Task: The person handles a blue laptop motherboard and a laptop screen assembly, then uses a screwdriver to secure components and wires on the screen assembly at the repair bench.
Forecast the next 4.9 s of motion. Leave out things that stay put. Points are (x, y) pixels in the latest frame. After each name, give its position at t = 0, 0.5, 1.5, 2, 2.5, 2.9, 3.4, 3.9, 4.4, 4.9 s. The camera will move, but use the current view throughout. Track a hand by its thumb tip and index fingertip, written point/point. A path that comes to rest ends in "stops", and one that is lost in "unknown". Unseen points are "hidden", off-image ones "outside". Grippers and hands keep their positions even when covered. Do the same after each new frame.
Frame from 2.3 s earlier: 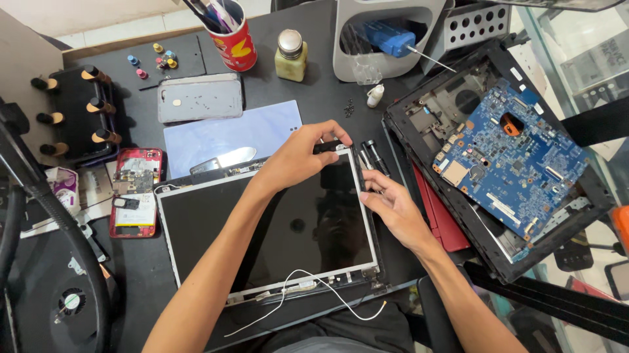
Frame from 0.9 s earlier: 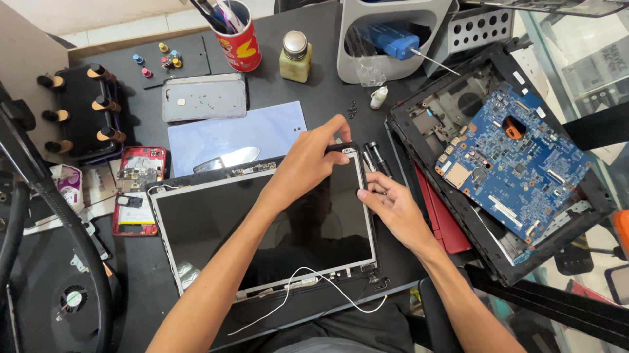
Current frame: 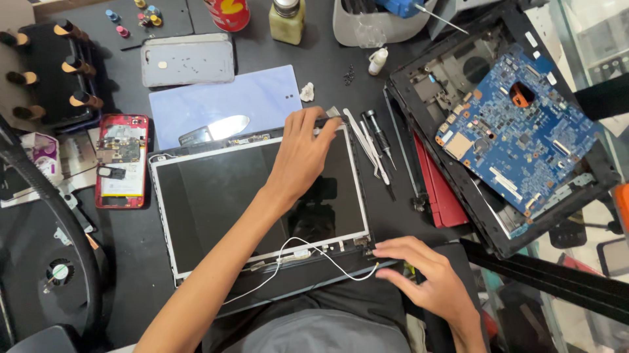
thin white wire: (316, 249) (319, 265) (314, 264) (315, 262) (313, 261) stops
left hand: (325, 142)/(337, 119) (342, 204)/(348, 166) (342, 208)/(346, 168) unknown
right hand: (379, 278)/(380, 254) (374, 271)/(366, 258) (387, 279)/(375, 268) (394, 281)/(376, 267) (397, 281)/(379, 266) (396, 282)/(379, 268) (396, 282)/(378, 269) (389, 280)/(373, 270) (369, 276)/(367, 266) (371, 273)/(367, 268)

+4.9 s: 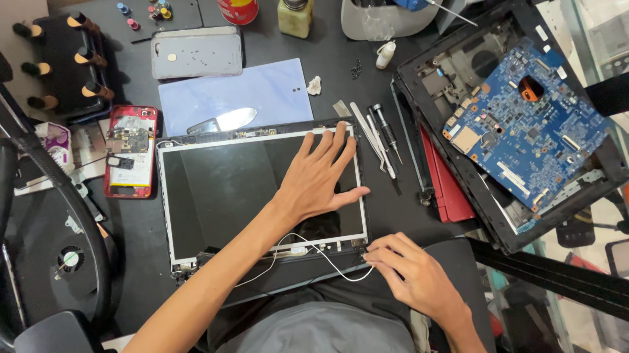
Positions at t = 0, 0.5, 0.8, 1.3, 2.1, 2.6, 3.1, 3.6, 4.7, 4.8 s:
black and silver precision screwdriver: (386, 131) (386, 131) (386, 131) (379, 118) (354, 102) (358, 98) (361, 87) (368, 72) (392, 103) (404, 122)
thin white wire: (314, 247) (315, 249) (282, 291) stops
left hand: (366, 191)/(349, 139) (367, 200)/(347, 136) (367, 203)/(346, 139) (366, 203)/(344, 145) (368, 199)/(346, 146) (367, 196)/(347, 147) (367, 197)/(347, 147) (366, 196)/(344, 148) (352, 164)/(345, 146) (352, 164)/(345, 142)
right hand: (374, 265)/(370, 260) (379, 265)/(370, 246) (405, 183)/(401, 169) (382, 137)/(389, 117) (360, 103)/(364, 78) (361, 105)/(361, 70) (359, 98)/(363, 70) (363, 80)/(367, 68) (397, 102)/(402, 94) (407, 121)/(412, 114)

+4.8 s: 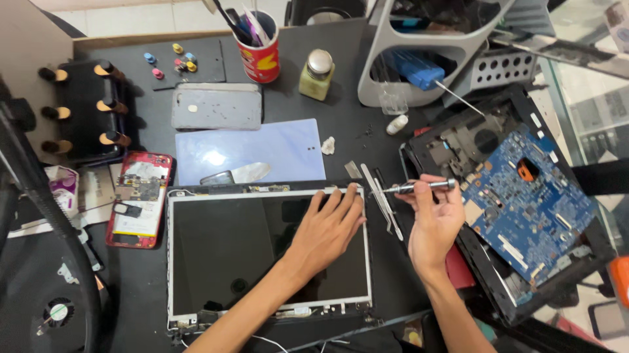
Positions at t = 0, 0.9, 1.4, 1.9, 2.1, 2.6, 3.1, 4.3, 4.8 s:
black and silver precision screwdriver: (417, 186) (403, 213) (403, 220) (391, 222) (390, 224) (395, 211) (390, 211) (380, 165) (382, 167)
right hand: (419, 185)/(423, 178) (400, 210)/(411, 208) (394, 221)/(405, 211) (382, 225)/(390, 214) (381, 226)/(391, 215) (389, 214)/(399, 204) (388, 217)/(397, 206) (380, 171)/(406, 154) (383, 172)/(408, 156)

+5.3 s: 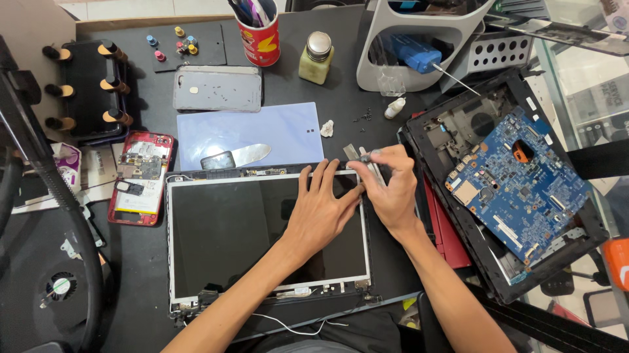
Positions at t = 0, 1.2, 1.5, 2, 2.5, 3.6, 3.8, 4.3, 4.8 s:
left hand: (354, 204)/(360, 184) (356, 203)/(362, 183) (354, 203)/(360, 184) (354, 203)/(363, 183) (354, 202)/(360, 185) (333, 161)/(338, 156) stops
right hand: (357, 165)/(379, 152) (370, 157)/(374, 151) (364, 161)/(372, 150) (364, 157)/(379, 146) (361, 159)/(377, 150) (360, 159)/(376, 151) (362, 156)/(373, 148) (365, 154)/(376, 147) (367, 155)/(377, 148)

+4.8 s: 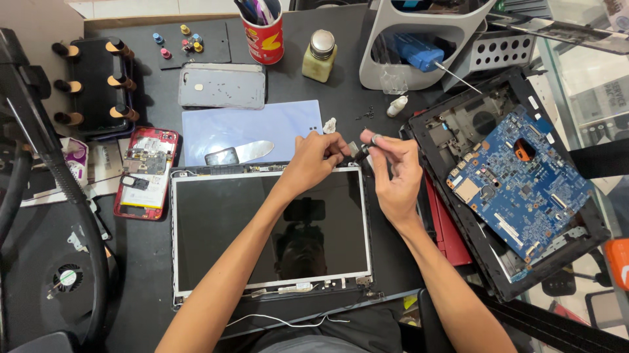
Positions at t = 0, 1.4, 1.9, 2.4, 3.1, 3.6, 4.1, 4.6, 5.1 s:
black and silver precision screwdriver: (366, 147) (460, 221) (452, 216) (416, 239) (410, 244) (418, 237) (459, 228) (444, 232) (443, 254)
tiny screw: hidden hidden hidden (365, 231) (372, 236) (378, 239) (412, 227) (402, 233) (403, 256)
left hand: (339, 158)/(344, 155) (365, 128)/(362, 124) (377, 180)/(376, 174) (354, 229)/(361, 234) (359, 229)/(366, 235) (357, 227)/(363, 219) (366, 277)/(384, 246) (366, 276)/(379, 243) (366, 275)/(377, 248)
right hand: (371, 153)/(381, 145) (475, 223)/(504, 227) (469, 220)/(495, 220) (431, 241)/(462, 243) (416, 249)/(450, 253) (430, 239)/(467, 246) (478, 226)/(509, 233) (459, 231)/(489, 233) (455, 253)/(485, 257)

